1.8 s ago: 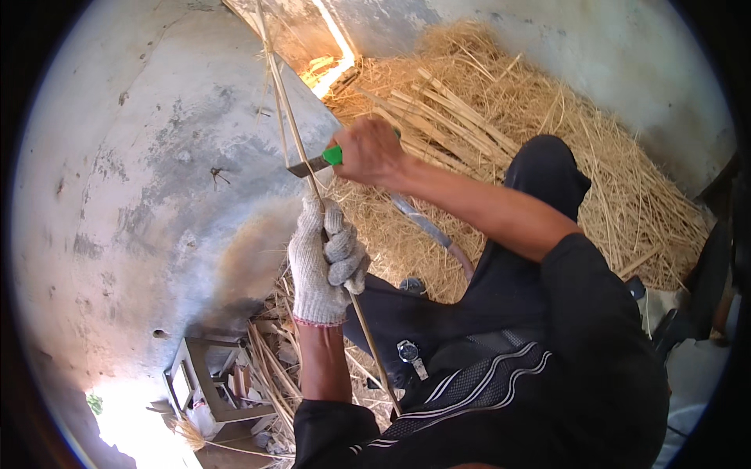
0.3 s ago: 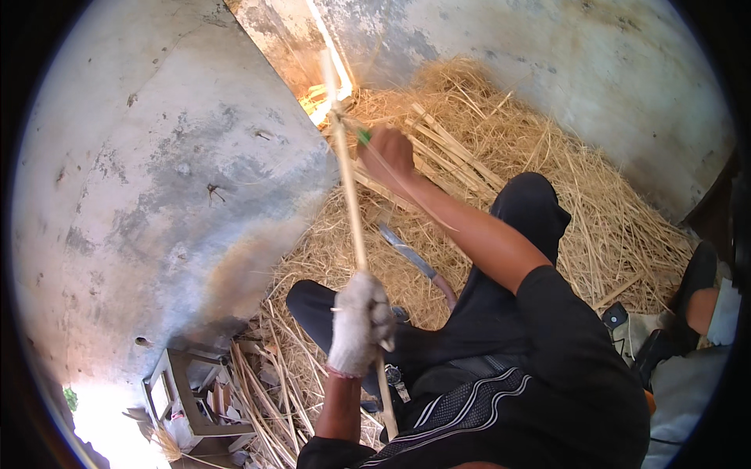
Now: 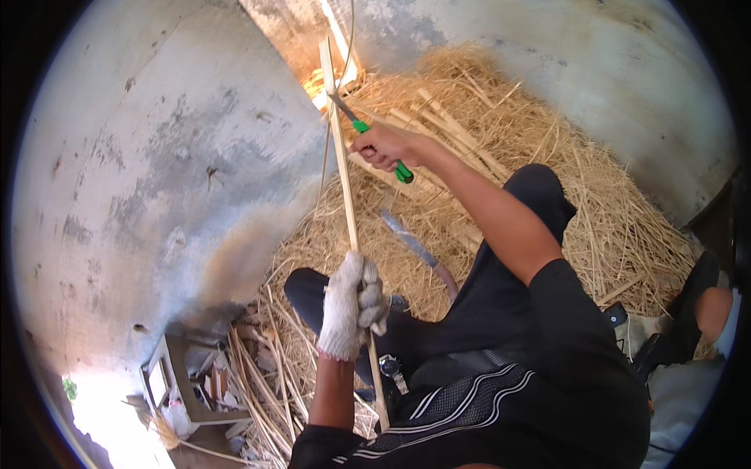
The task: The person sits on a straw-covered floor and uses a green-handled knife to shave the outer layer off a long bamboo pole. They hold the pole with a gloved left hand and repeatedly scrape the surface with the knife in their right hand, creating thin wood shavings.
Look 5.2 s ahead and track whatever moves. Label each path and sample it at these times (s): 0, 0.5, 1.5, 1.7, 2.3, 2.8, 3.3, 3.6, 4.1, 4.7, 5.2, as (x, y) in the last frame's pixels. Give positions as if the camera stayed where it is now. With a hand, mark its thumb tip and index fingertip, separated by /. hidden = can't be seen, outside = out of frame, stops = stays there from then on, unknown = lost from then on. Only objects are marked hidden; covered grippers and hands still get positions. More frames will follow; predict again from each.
long bamboo strip: (350, 211) (332, 219) (342, 196) (382, 174) (380, 141) (364, 134) (387, 88) (300, 90) (285, 175) (285, 160) (287, 141)
green-handled knife: (364, 130) (317, 168) (343, 150) (402, 87) (436, 76) (423, 82) (408, 86) (306, 169) (315, 110) (425, 278) (425, 278)
left hand: (350, 251)/(368, 279) (345, 244)/(365, 262) (376, 263)/(371, 258) (383, 300)/(382, 288) (358, 294)/(362, 284) (307, 277)/(311, 260) (261, 271)/(247, 271) (240, 209)/(242, 188) (286, 222)/(271, 185) (244, 147)/(248, 140) (259, 112)/(264, 111)
right hand: (356, 145)/(369, 156) (321, 174)/(324, 190) (332, 157)/(356, 168) (378, 85)/(387, 110) (413, 64)/(420, 90) (401, 73)/(411, 99) (377, 91)/(391, 116) (306, 169)/(325, 175) (286, 110)/(293, 131) (431, 276)/(438, 275) (435, 279)/(447, 271)

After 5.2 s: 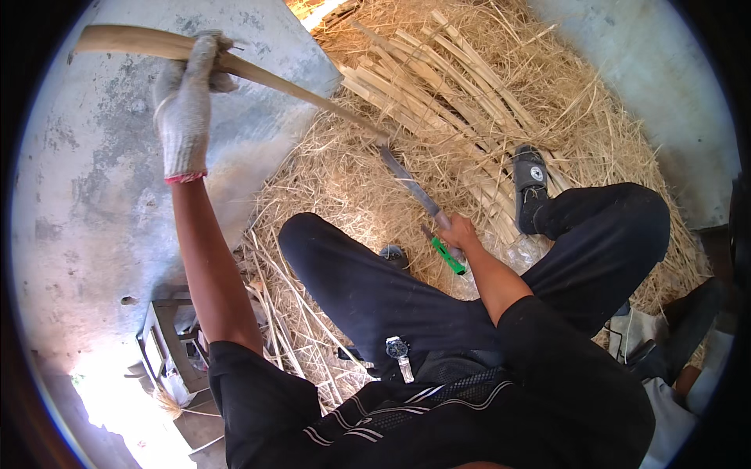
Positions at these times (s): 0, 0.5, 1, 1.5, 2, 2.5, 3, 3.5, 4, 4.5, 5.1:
long bamboo strip: (252, 73) (245, 80) (252, 72) (265, 69) (254, 65) (250, 75) (247, 79) (243, 85) (246, 90) (244, 83) (262, 77)
machete with brown handle: (420, 193) (446, 160) (377, 92) (396, 148) (410, 170) (392, 156) (379, 150) (391, 161) (388, 149) (367, 143) (402, 152)
left hand: (207, 39)/(218, 37) (187, 35)/(192, 32) (132, 39)/(173, 24) (141, 26)/(191, 17) (142, 23)/(189, 16) (137, 35)/(181, 26) (128, 50)/(172, 38) (122, 65)/(166, 48) (121, 74)/(163, 59) (123, 61)/(166, 44) (130, 48)/(174, 33)
right hand: (441, 231)/(454, 221) (478, 168)/(483, 164) (398, 150)/(408, 150) (404, 179)/(417, 181) (418, 195)/(426, 200) (396, 171)/(406, 184) (388, 173)/(400, 186) (392, 177)/(405, 189) (390, 166)/(401, 181) (379, 168)/(390, 181) (402, 178)/(413, 188)

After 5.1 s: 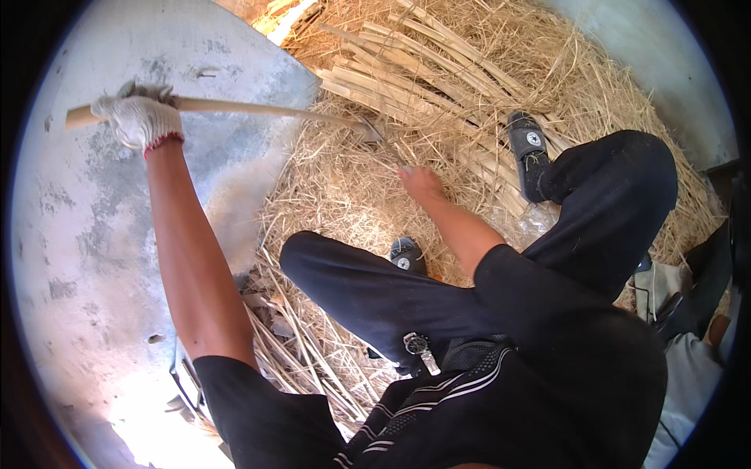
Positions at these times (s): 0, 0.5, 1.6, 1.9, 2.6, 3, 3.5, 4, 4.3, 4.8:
machete with brown handle: (388, 145) (399, 158) (373, 144) (373, 147) (385, 148) (388, 149) (366, 143) (337, 139) (370, 141) (375, 136)
left hand: (96, 114)/(134, 88) (117, 91)/(131, 100) (117, 104)/(123, 114) (120, 102)/(124, 110) (114, 101)/(126, 107) (122, 95)/(130, 106) (128, 100)/(131, 93) (118, 76)/(140, 88) (136, 66)/(143, 85) (128, 71)/(156, 67)
right hand: (395, 170)/(408, 178) (397, 173)/(409, 182) (367, 169)/(378, 181) (375, 168)/(386, 179) (389, 167)/(397, 175) (399, 174)/(408, 181) (379, 172)/(391, 180) (369, 175)/(381, 175) (380, 165)/(392, 175) (385, 152)/(401, 177)

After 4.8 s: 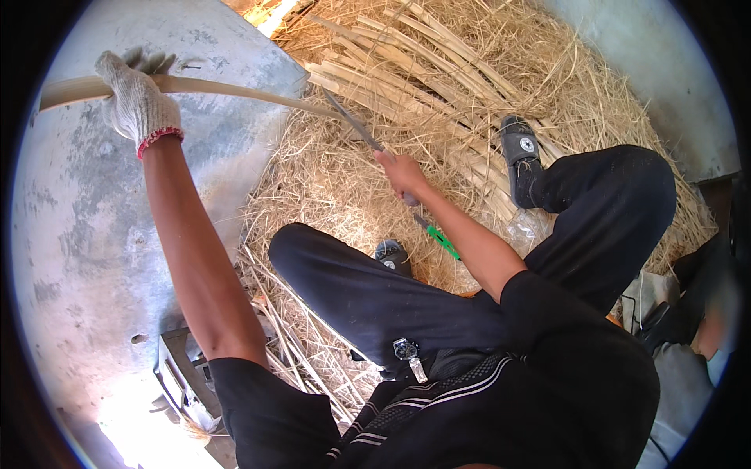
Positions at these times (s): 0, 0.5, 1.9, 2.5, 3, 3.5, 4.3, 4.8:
long bamboo strip: (211, 87) (210, 82) (205, 82) (226, 53) (226, 57) (249, 39) (230, 67) (219, 75)
machete with brown handle: (365, 135) (360, 145) (346, 125) (364, 121) (381, 154) (378, 153) (328, 94) (383, 157)
left hand: (107, 62)/(137, 58) (131, 41)/(151, 48) (136, 41)/(146, 49) (162, 1)/(178, 15) outside/(176, 9) outside (164, 8)/(179, 24) (157, 17)/(163, 36)
right hand: (375, 152)/(390, 178) (368, 163)/(379, 172) (378, 172)/(382, 162) (384, 162)/(391, 159) (399, 182)/(404, 179) (383, 178)/(394, 180) (346, 144)/(362, 166) (393, 165)/(401, 189)

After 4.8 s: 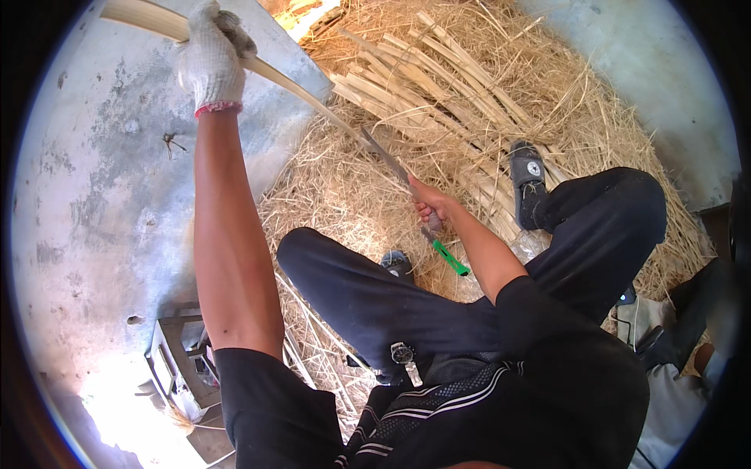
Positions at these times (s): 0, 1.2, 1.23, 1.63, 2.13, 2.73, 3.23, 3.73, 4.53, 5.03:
long bamboo strip: (264, 70) (234, 110) (231, 113) (230, 115) (239, 110) (232, 123) (225, 120) (221, 145) (221, 139) (228, 127)
machete with brown handle: (398, 170) (411, 181) (408, 181) (378, 175) (387, 173) (350, 159) (350, 160) (365, 174) (378, 170) (363, 166)
left hand: (214, 5)/(219, 25) (158, 74)/(160, 96) (157, 79)/(159, 101) (159, 86)/(161, 112) (170, 76)/(171, 96) (152, 97)/(151, 117) (155, 94)/(154, 116) (146, 138)/(147, 168) (140, 149)/(145, 165) (142, 128)/(145, 148)
right hand: (407, 178)/(413, 202) (422, 215)/(424, 215) (420, 215)/(422, 217) (385, 200)/(393, 199) (389, 197)/(394, 204) (357, 184)/(360, 183) (364, 189)/(370, 193) (374, 197)/(380, 197) (383, 196)/(387, 199) (367, 190)/(372, 188)

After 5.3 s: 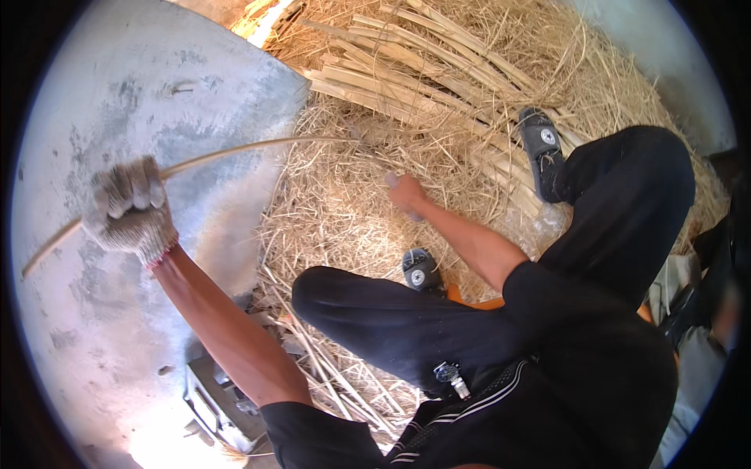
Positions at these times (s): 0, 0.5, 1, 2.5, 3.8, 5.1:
long bamboo strip: (194, 163) (174, 195) (179, 217) (178, 187) (206, 137) (186, 179)
machete with brown handle: (381, 165) (356, 158) (343, 169) (393, 171) (365, 159) (378, 173)
left hand: (96, 198)/(111, 220) (105, 194)/(114, 211) (112, 221)/(119, 229) (102, 177)/(110, 182) (112, 96)/(131, 111) (121, 154)/(135, 178)
right hand: (386, 190)/(392, 188) (379, 201)/(382, 200) (371, 207)/(378, 201) (407, 193)/(410, 182) (394, 207)/(398, 207) (396, 201)/(406, 203)

